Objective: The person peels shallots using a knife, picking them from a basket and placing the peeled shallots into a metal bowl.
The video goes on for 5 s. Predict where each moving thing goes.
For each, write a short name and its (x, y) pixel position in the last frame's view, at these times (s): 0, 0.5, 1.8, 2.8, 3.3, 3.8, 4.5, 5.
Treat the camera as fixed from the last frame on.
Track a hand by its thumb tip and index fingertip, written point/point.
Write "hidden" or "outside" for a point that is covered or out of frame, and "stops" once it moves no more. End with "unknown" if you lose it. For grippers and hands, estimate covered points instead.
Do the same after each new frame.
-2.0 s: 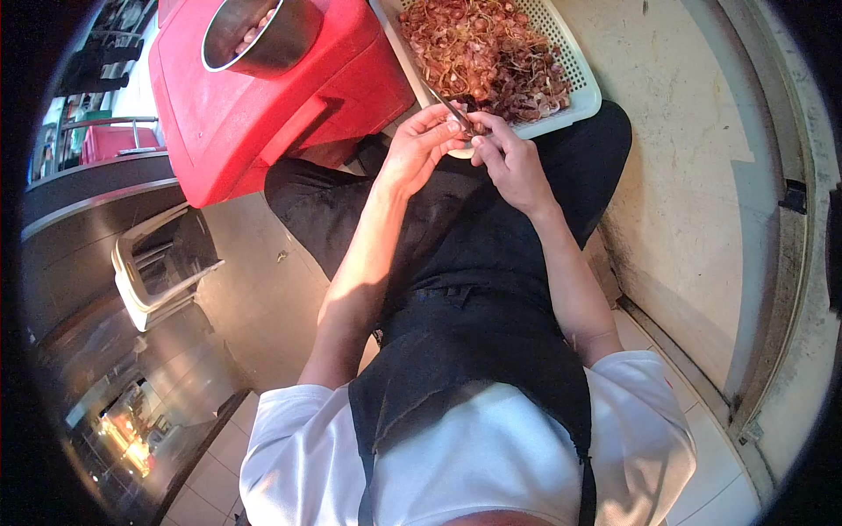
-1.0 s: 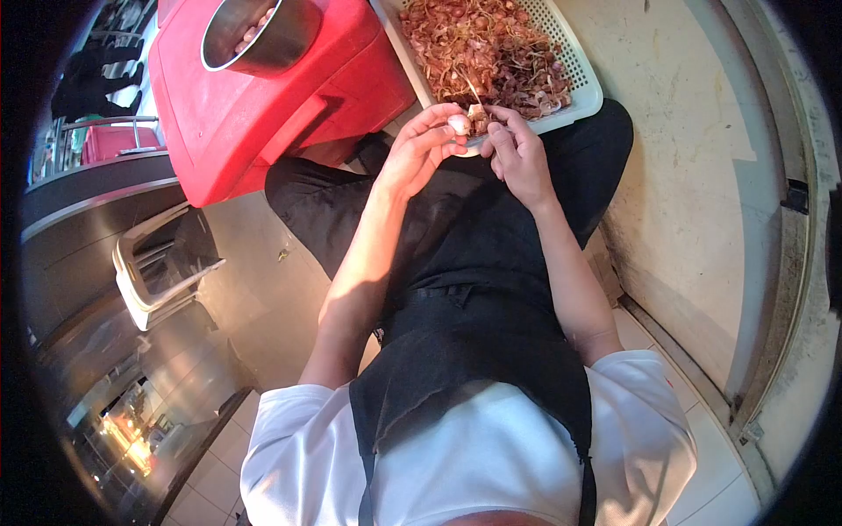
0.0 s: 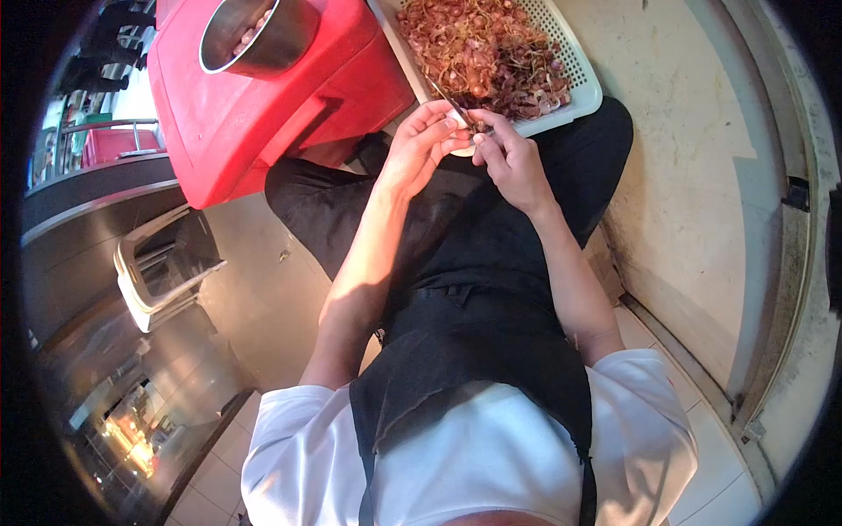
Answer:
white-handled paring knife: (467, 120) (474, 119) (477, 120) (476, 119) (467, 124) (465, 124) (465, 123) (487, 117)

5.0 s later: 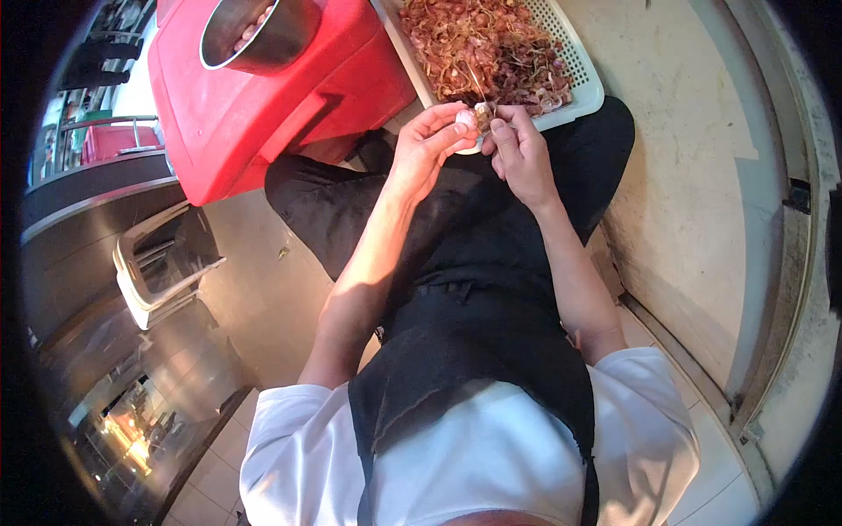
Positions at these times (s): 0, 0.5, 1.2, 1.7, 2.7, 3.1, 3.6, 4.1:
white-handled paring knife: (489, 114) (474, 117) (473, 119) (476, 118) (490, 113) (494, 113) (464, 126) (460, 126)
right hand: (490, 126)/(487, 115) (484, 134)/(480, 122) (484, 134)/(486, 117) (486, 131)/(482, 123) (497, 124)/(493, 113) (496, 124)/(500, 105) (475, 138)/(477, 116) (470, 140)/(469, 122)

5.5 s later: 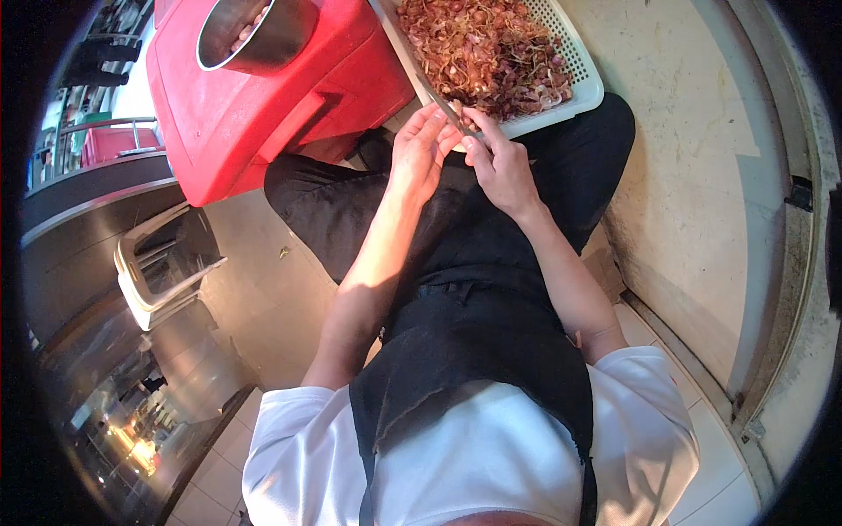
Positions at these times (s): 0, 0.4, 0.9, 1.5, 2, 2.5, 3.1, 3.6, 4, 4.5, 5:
right hand: (467, 140)/(470, 112) (468, 140)/(467, 113) (483, 128)/(477, 109) (472, 135)/(469, 112) (476, 136)/(472, 115) (477, 136)/(473, 115) (472, 141)/(471, 117) (474, 136)/(470, 120) (481, 133)/(470, 124) (470, 142)/(470, 117) (473, 142)/(474, 119)

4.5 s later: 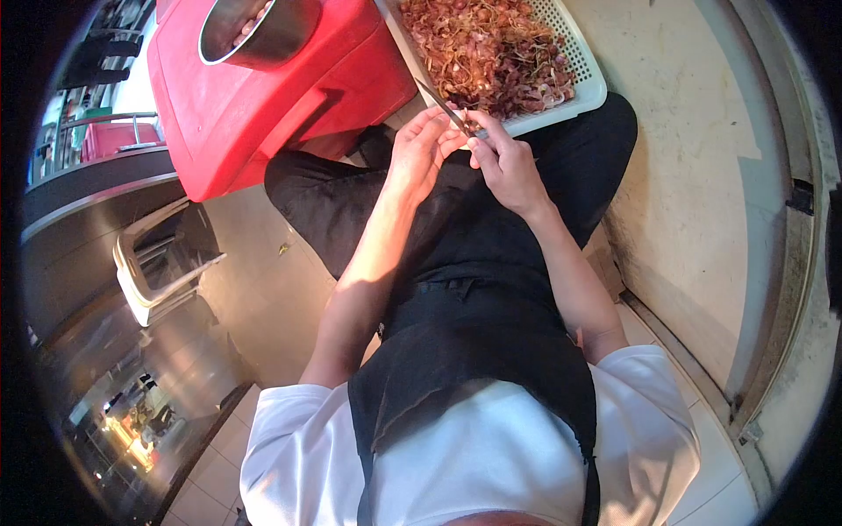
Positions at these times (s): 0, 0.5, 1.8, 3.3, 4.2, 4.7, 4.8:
white-handled paring knife: (460, 124) (464, 123) (525, 121) (556, 113) (548, 108) (542, 75) (544, 74)
left hand: (440, 116)/(452, 109) (446, 115)/(459, 109) (466, 120)/(468, 104) (489, 83)/(498, 72) (488, 65)/(491, 92) (494, 84)/(494, 83) (495, 82)/(492, 85)
right hand: (473, 140)/(473, 115) (476, 140)/(476, 117) (534, 110)/(518, 119) (554, 105)/(558, 94) (538, 102)/(534, 100) (524, 76)/(529, 74) (523, 75)/(529, 74)

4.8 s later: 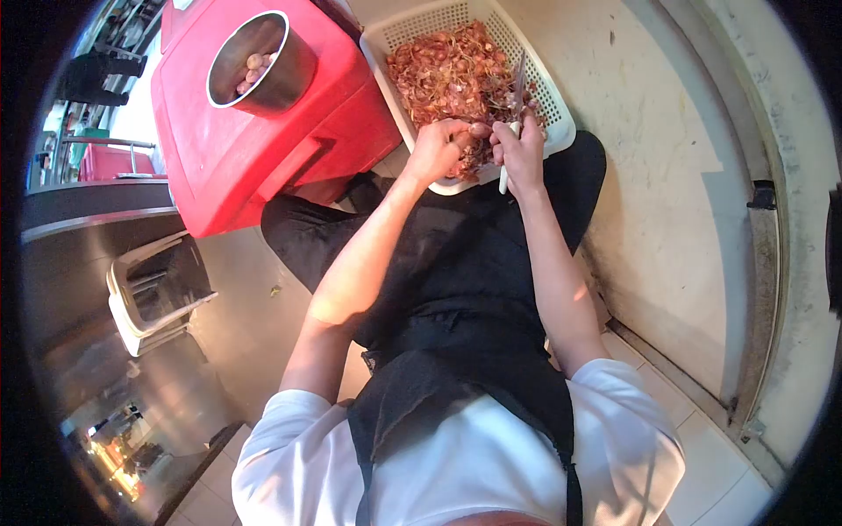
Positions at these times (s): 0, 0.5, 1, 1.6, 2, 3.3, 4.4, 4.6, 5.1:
white-handled paring knife: (516, 121) (509, 131) (496, 139) (478, 152) (477, 159) (470, 151) (458, 156) (460, 156) (466, 159)
small shallot: (479, 131) (476, 139) (467, 149) (472, 158) (459, 144) (454, 147) (446, 152) (449, 151) (455, 153)
left hand: (472, 131)/(470, 134) (453, 134)/(459, 129) (466, 149)/(472, 136) (477, 151)/(479, 161) (463, 133)/(466, 144) (447, 146)/(453, 136) (447, 152)/(448, 144) (450, 149)/(449, 143) (456, 159)/(449, 144)
right hand: (496, 124)/(502, 122) (493, 132)/(499, 121) (483, 144)/(504, 123) (483, 173)/(505, 131) (480, 180)/(504, 138) (471, 158)/(473, 147) (463, 172)/(463, 152) (464, 167)/(461, 151) (466, 161)/(458, 152)

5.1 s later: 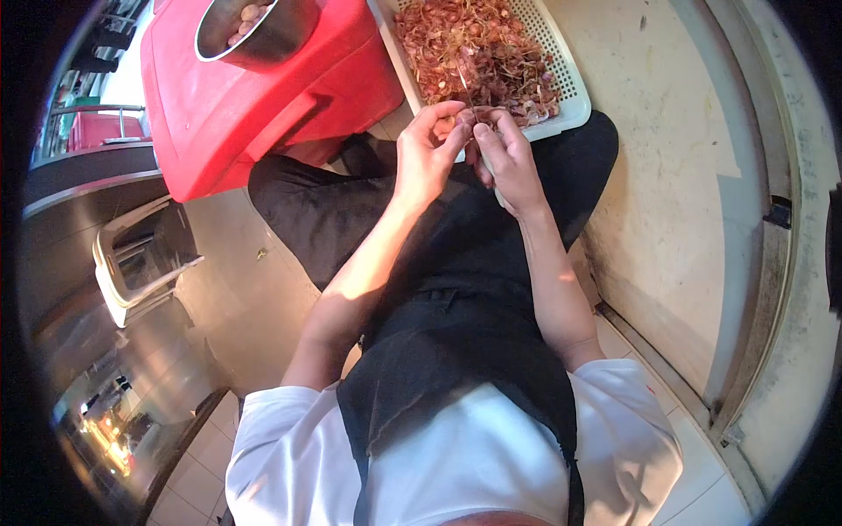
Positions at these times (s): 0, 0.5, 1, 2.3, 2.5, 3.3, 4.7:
left hand: (466, 126)/(459, 109) (463, 129)/(463, 109) (447, 117)/(449, 100) (448, 114)/(456, 107) (448, 116)/(455, 111) stops
right hand: (478, 128)/(469, 118) (481, 122)/(468, 119) (494, 115)/(483, 118) (467, 141)/(472, 112) (465, 140)/(469, 115) (468, 133)/(462, 123) (480, 119)/(471, 115)

